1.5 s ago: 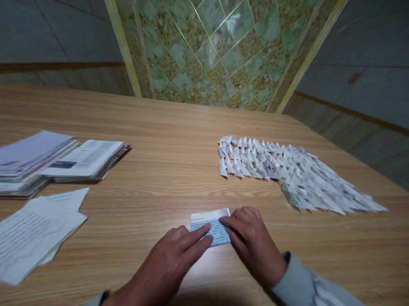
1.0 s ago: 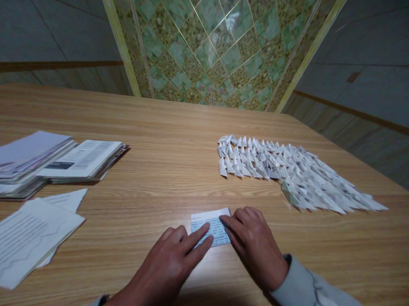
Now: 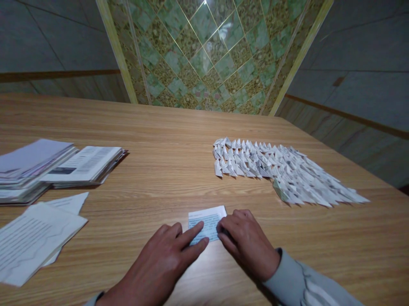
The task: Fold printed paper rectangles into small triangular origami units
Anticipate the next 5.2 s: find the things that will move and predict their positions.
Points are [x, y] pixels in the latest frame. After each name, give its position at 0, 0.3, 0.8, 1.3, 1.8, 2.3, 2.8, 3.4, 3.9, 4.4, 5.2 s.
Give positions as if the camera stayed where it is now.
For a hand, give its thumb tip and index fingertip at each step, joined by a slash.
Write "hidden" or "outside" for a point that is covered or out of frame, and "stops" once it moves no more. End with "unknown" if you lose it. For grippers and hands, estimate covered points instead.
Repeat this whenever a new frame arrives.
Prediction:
blue and white printed paper piece: [208, 225] [207, 225] [205, 227] [205, 221] [205, 237] [207, 231] [205, 226] [205, 229] [202, 231] [203, 223] [205, 229]
left hand: [192, 250]/[208, 241] [196, 241]/[199, 243] [204, 244]/[201, 249] [192, 233]/[196, 234] [198, 246]/[205, 243] [192, 244]/[200, 240] [188, 245]/[197, 236] [204, 265]/[210, 246] [191, 239]/[200, 242] [191, 226]/[195, 205] [196, 235]/[202, 215]
right hand: [221, 234]/[221, 236] [214, 235]/[214, 236] [205, 240]/[211, 248] [217, 226]/[219, 214] [205, 242]/[208, 245] [216, 231]/[215, 234] [230, 216]/[226, 218] [209, 237]/[212, 243] [214, 243]/[211, 246] [213, 229]/[209, 214] [208, 238]/[217, 237]

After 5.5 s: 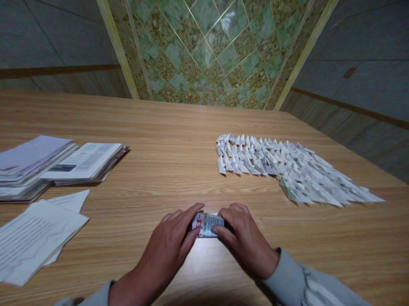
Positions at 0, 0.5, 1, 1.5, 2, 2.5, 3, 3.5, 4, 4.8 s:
left hand: [196, 228]/[202, 209] [198, 228]/[206, 209] [201, 231]/[209, 227] [202, 230]/[210, 222] [203, 229]/[211, 217] [201, 231]/[209, 220] [202, 235]/[217, 225] [196, 227]/[201, 217] [196, 248]/[211, 237] [195, 227]/[208, 212]
right hand: [213, 228]/[219, 230] [214, 230]/[213, 210] [211, 229]/[212, 206] [219, 221]/[229, 227] [212, 234]/[222, 236] [217, 227]/[222, 235] [223, 229]/[225, 228] [216, 233]/[214, 215] [216, 232]/[214, 213] [227, 212]/[219, 210]

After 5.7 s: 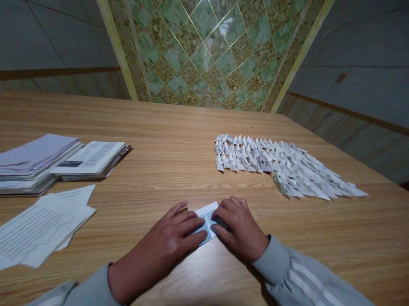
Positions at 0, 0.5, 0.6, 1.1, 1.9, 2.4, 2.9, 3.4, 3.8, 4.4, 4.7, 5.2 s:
blue and white printed paper piece: [206, 223] [204, 224] [204, 224] [203, 220] [205, 220] [206, 220] [206, 219] [205, 218] [205, 215] [206, 219] [207, 217] [209, 214]
left hand: [200, 236]/[209, 236] [194, 249]/[203, 246] [193, 248]/[200, 247] [196, 228]/[192, 232] [198, 225]/[190, 225] [197, 224]/[190, 224] [198, 224]/[194, 222] [201, 236]/[202, 236] [200, 227]/[198, 235] [200, 229]/[197, 235] [193, 224]/[197, 225] [193, 225]/[203, 215]
right hand: [213, 225]/[215, 223] [213, 236]/[214, 221] [214, 237]/[214, 220] [212, 238]/[208, 238] [205, 235]/[210, 237] [206, 240]/[205, 237] [211, 250]/[208, 241] [210, 243]/[206, 237] [205, 228]/[209, 234] [207, 229]/[212, 237] [212, 223]/[214, 231] [213, 221]/[215, 229]

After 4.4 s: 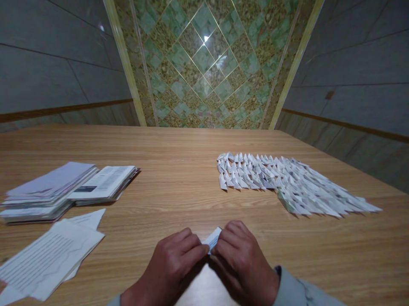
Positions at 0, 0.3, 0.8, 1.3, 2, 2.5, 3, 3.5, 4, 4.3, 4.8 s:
blue and white printed paper piece: [212, 241] [213, 239] [215, 236] [211, 247] [213, 254] [215, 255] [214, 255] [214, 255] [213, 259] stops
left hand: [206, 253]/[204, 260] [199, 248]/[203, 249] [199, 248]/[209, 237] [202, 276]/[219, 264] [196, 282]/[215, 273] [190, 281]/[215, 264] [192, 282]/[217, 272] [193, 272]/[216, 259] [208, 267]/[216, 251] [206, 267]/[210, 258] [209, 252]/[208, 257]
right hand: [213, 252]/[219, 263] [218, 245]/[221, 255] [219, 243]/[222, 252] [222, 256]/[223, 258] [216, 260]/[221, 257] [218, 261]/[223, 249] [217, 258]/[222, 250] [218, 250]/[223, 249] [219, 265]/[223, 261] [218, 264]/[222, 258] [216, 261]/[221, 258]

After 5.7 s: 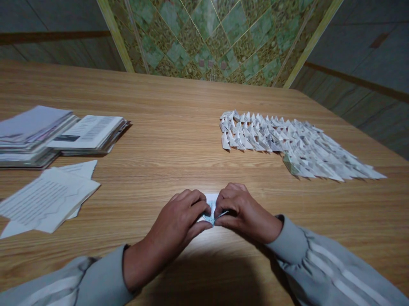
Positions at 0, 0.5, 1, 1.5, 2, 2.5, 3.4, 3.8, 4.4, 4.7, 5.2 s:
left hand: [211, 222]/[207, 219] [211, 220]/[210, 215] [208, 229]/[215, 225] [204, 232]/[219, 221] [205, 230]/[218, 221] [201, 233]/[218, 221] stops
right hand: [212, 221]/[215, 222] [215, 220]/[213, 213] [219, 208]/[226, 213] [216, 206]/[217, 195] [229, 194]/[237, 196] [230, 202]/[233, 196] [223, 199]/[222, 198] [224, 199]/[222, 199] [221, 201]/[220, 200] [219, 201]/[217, 201] [240, 189]/[236, 193]

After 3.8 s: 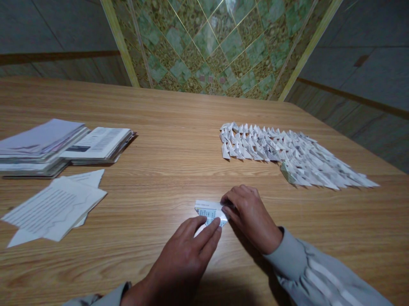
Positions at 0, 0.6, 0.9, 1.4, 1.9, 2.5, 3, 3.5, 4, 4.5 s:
blue and white printed paper piece: [212, 213] [212, 214] [211, 213] [213, 213] [214, 213] [214, 214] [220, 223] [220, 229] [224, 227] [223, 227]
left hand: [206, 239]/[220, 229] [208, 241]/[222, 228] [207, 243]/[222, 229] [205, 242]/[221, 230] [206, 242]/[222, 228] [207, 241]/[223, 229] [210, 236]/[220, 219] [219, 246]/[216, 234] [222, 231]/[217, 236] [220, 233]/[216, 234]
right hand: [225, 207]/[223, 207] [222, 209]/[221, 209] [220, 209]/[218, 209] [241, 198]/[236, 201] [238, 205]/[234, 208] [232, 205]/[235, 208] [232, 204]/[233, 207] [234, 225]/[230, 224] [234, 236]/[228, 229] [229, 243]/[228, 230]

